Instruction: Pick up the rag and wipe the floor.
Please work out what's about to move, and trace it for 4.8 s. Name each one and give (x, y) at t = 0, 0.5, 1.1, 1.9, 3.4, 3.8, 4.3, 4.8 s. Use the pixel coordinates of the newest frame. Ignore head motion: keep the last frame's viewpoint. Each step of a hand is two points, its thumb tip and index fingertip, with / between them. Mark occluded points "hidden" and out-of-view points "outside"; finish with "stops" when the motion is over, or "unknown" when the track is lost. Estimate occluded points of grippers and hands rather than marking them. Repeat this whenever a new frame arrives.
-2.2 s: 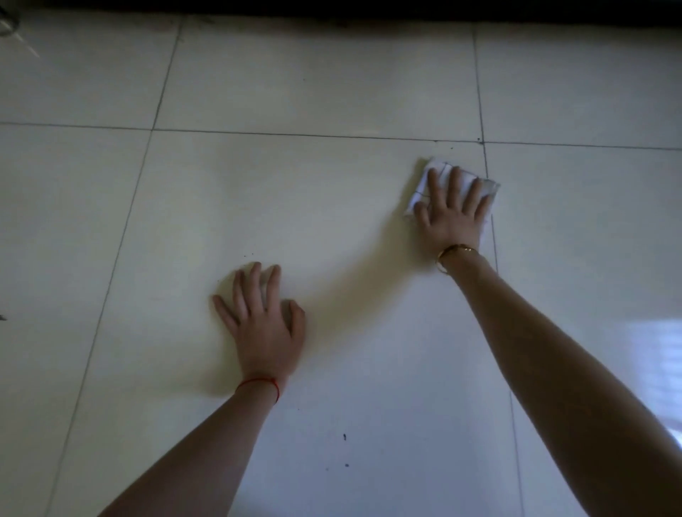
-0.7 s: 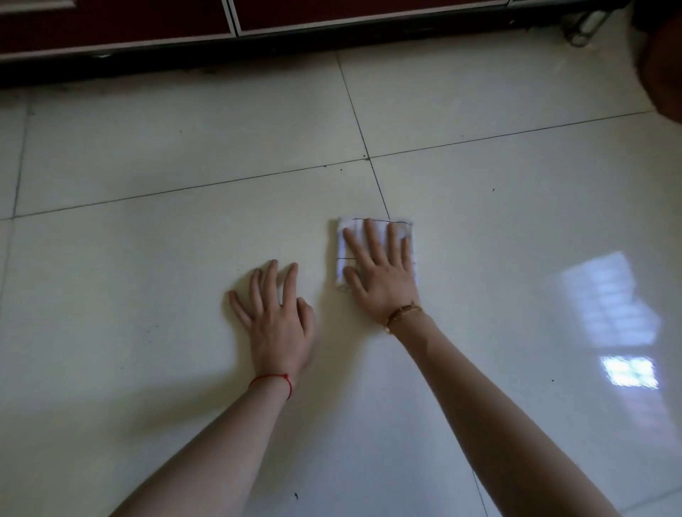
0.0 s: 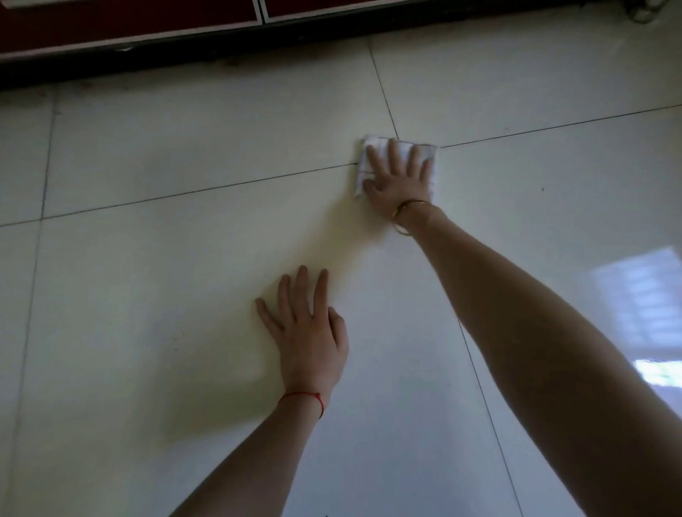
folded white and blue plaid rag: (396, 171) (488, 255) (387, 398) (457, 391) (316, 418) hidden hidden hidden
left hand: (326, 312)/(319, 276) (329, 314)/(322, 282) (329, 405)/(326, 364) (341, 444)/(341, 396) (249, 446)/(239, 420) unknown
right hand: (369, 181)/(375, 145) (457, 269)/(463, 227) (355, 426)/(349, 372) (419, 402)/(429, 351) (355, 403)/(367, 388) unknown

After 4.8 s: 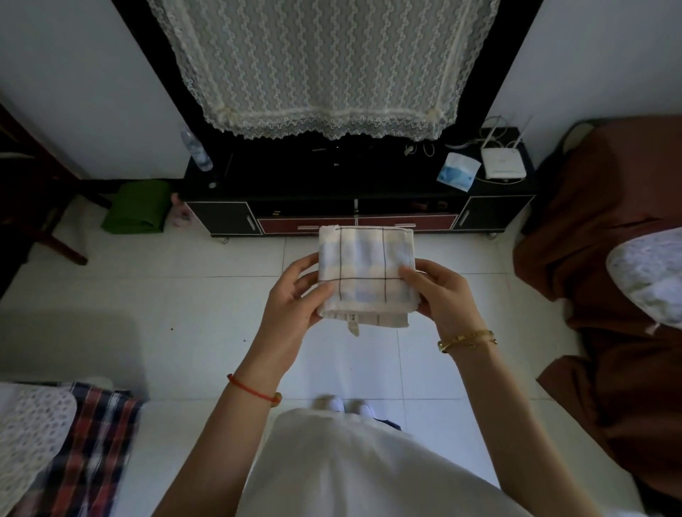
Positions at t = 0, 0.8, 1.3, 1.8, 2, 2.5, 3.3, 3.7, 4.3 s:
folded white and blue plaid rag: (367, 273) (319, 282) (186, 277) outside outside outside outside outside outside
left hand: (330, 283)/(326, 255) (284, 299)/(273, 269) (158, 307)/(142, 282) outside outside outside outside outside outside
right hand: (403, 269)/(397, 266) (360, 267)/(352, 268) (218, 251)/(216, 256) (6, 211)/(2, 214) outside outside outside outside outside

